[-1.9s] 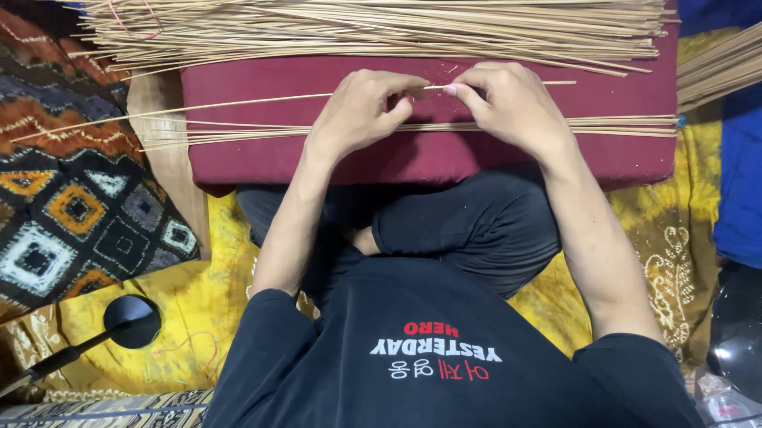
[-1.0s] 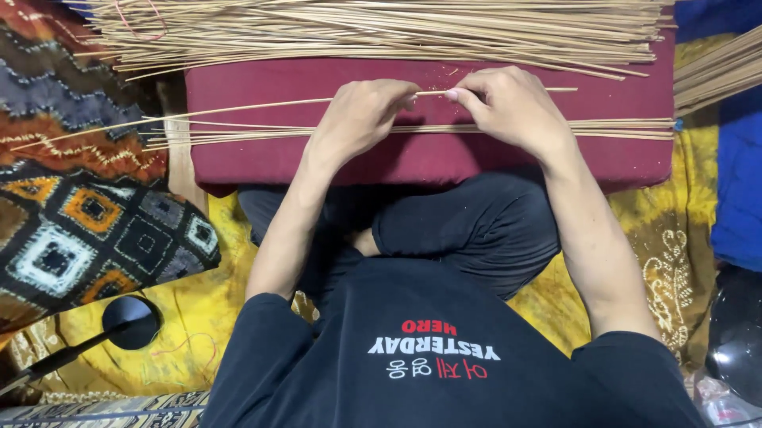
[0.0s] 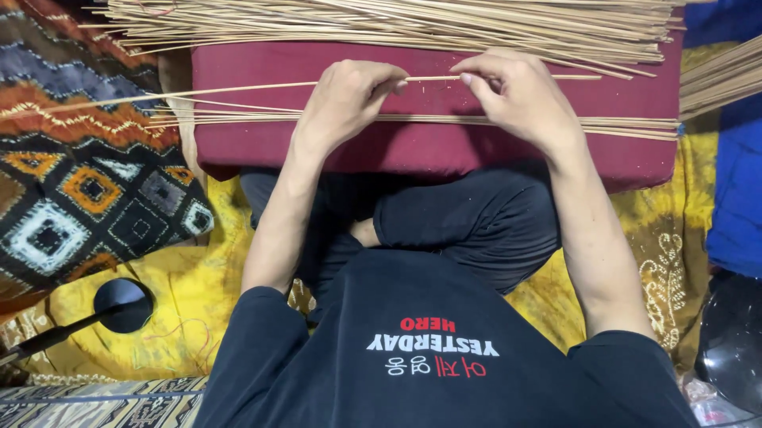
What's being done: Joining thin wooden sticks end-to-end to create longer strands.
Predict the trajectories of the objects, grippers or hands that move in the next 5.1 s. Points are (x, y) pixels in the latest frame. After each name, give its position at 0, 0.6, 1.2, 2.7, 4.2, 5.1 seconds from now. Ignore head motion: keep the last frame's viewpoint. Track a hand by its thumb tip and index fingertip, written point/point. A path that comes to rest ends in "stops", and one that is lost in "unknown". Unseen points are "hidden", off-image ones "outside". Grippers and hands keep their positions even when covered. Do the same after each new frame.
long thin wooden stick: (300, 83) (312, 90) (308, 83) (325, 75) (381, 72) (496, 93)
left hand: (399, 84)/(406, 77) (422, 86)/(427, 86) (420, 82)/(428, 83) (416, 73)/(428, 68) (413, 72)/(415, 73) (407, 92)/(418, 93)
right hand: (467, 78)/(453, 75) (447, 85)/(444, 85) (449, 82)/(440, 83) (471, 72)/(465, 67) (453, 76)/(448, 74) (441, 91)/(435, 86)

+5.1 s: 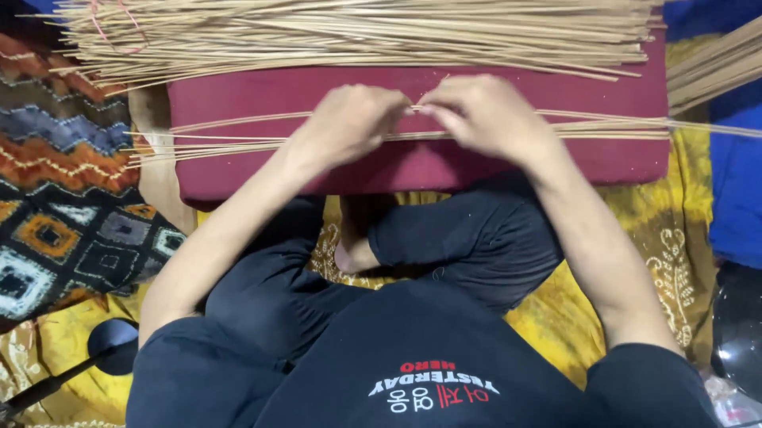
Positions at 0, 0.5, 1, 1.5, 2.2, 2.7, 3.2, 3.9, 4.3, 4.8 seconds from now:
long thin wooden stick: (482, 109) (552, 113) (625, 126) (636, 128) (595, 118) (560, 109) (531, 94) (490, 95) (428, 94) (403, 87)
left hand: (391, 114)/(403, 113) (383, 111)/(378, 114) (376, 111)/(384, 107) (381, 115)/(381, 119) (336, 96)/(340, 59) (327, 74)/(344, 74) (369, 83)/(381, 79) (389, 90)/(400, 85) stops
right hand: (425, 112)/(419, 107) (434, 111)/(424, 105) (427, 113)/(417, 106) (411, 116)/(404, 113) (367, 89)/(361, 98) (408, 94)/(391, 88) (408, 94)/(394, 94) (415, 99)/(406, 111) (425, 96)/(419, 112) (426, 84)/(423, 94)

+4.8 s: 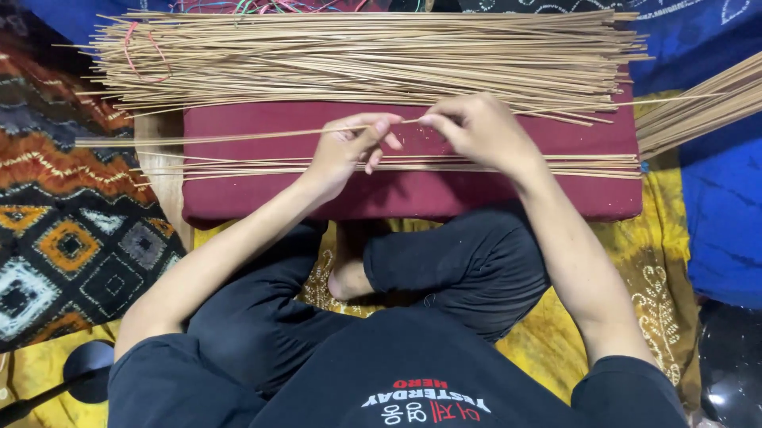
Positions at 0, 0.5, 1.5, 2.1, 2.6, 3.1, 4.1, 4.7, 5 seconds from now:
long thin wooden stick: (402, 122) (334, 119) (293, 117) (274, 120) (251, 109) (242, 118) (233, 118) (235, 133) (238, 149)
left hand: (388, 121)/(400, 117) (401, 114)/(414, 114) (396, 115)/(407, 115) (405, 119)/(416, 120) (392, 111)/(404, 110) (405, 117)/(416, 115) (409, 119)/(419, 113) (405, 136)/(419, 121) (398, 132)/(412, 132)
right hand: (424, 120)/(420, 129) (430, 122)/(424, 132) (432, 126)/(422, 130) (430, 127)/(424, 133) (443, 122)/(435, 124) (432, 126)/(423, 130) (446, 112)/(460, 114) (449, 127)/(434, 126) (461, 107)/(451, 106)

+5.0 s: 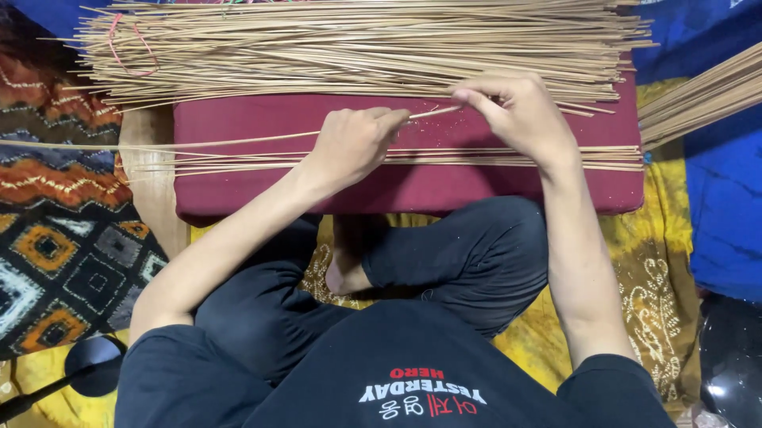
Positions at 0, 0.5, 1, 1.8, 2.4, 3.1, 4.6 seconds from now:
long thin wooden stick: (226, 143) (234, 147) (242, 160) (273, 166) (318, 155) (334, 143) (405, 131)
left hand: (392, 124)/(406, 124) (399, 131)/(412, 122) (397, 139)/(411, 134) (394, 144)/(397, 148) (401, 144)/(403, 149) (400, 132)/(395, 142) (394, 132)/(385, 144)
right hand: (457, 97)/(446, 97) (450, 121)/(437, 124) (465, 131)/(449, 132) (459, 139)/(450, 142) (431, 146)/(418, 144) (433, 134)/(422, 143) (442, 137)/(427, 139)

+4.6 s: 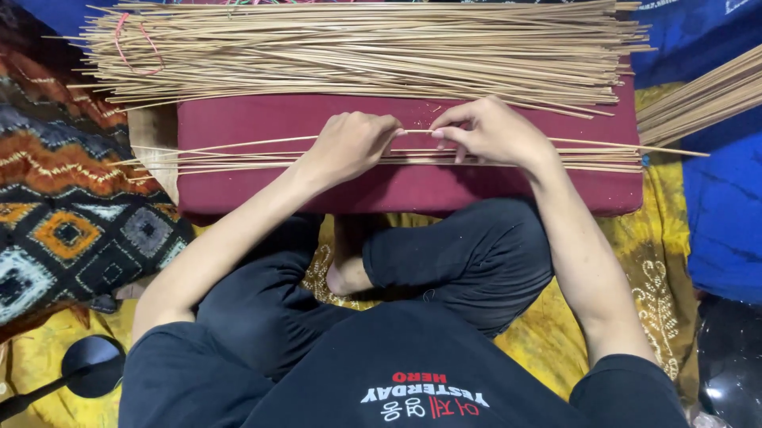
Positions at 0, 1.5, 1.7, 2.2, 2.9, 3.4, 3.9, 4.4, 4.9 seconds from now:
long thin wooden stick: (407, 131) (465, 120) (467, 119) (451, 125) (450, 111) (496, 158) (518, 160) (535, 176) (588, 161)
left hand: (396, 131)/(388, 143) (395, 126)/(397, 128) (396, 125)/(402, 130) (403, 130)/(379, 136) (374, 113)/(378, 113) (381, 135)/(389, 136) (369, 130)/(371, 127) (370, 113)/(371, 113) (374, 125)/(385, 119)
right hand: (444, 137)/(429, 138) (441, 125)/(433, 122) (434, 124)/(428, 121) (425, 130)/(419, 125) (441, 114)/(439, 115) (414, 143)/(411, 150) (412, 140)/(405, 141) (409, 130)/(406, 127) (412, 135)/(403, 127)

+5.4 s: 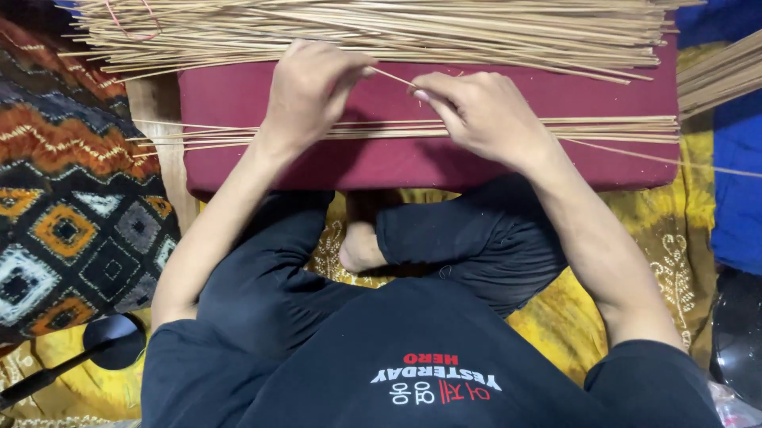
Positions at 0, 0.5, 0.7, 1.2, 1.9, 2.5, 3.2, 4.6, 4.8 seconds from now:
long thin wooden stick: (637, 156) (592, 157) (538, 124) (474, 89) (379, 48) (253, 101) (246, 106) (256, 67) (262, 76)
left hand: (371, 70)/(374, 65) (318, 34)/(331, 32) (368, 73)/(381, 74) (367, 61)/(382, 63) (374, 48)/(388, 64) (410, 78)/(426, 71) (422, 82)/(438, 79) (415, 67)/(428, 65) (427, 86)/(440, 87)
right hand: (422, 97)/(414, 89) (423, 86)/(412, 74) (416, 93)/(401, 86) (426, 85)/(414, 78) (457, 61)/(457, 71) (453, 76)/(457, 91) (453, 80)/(446, 83) (462, 82)/(449, 90) (467, 80)/(457, 88)

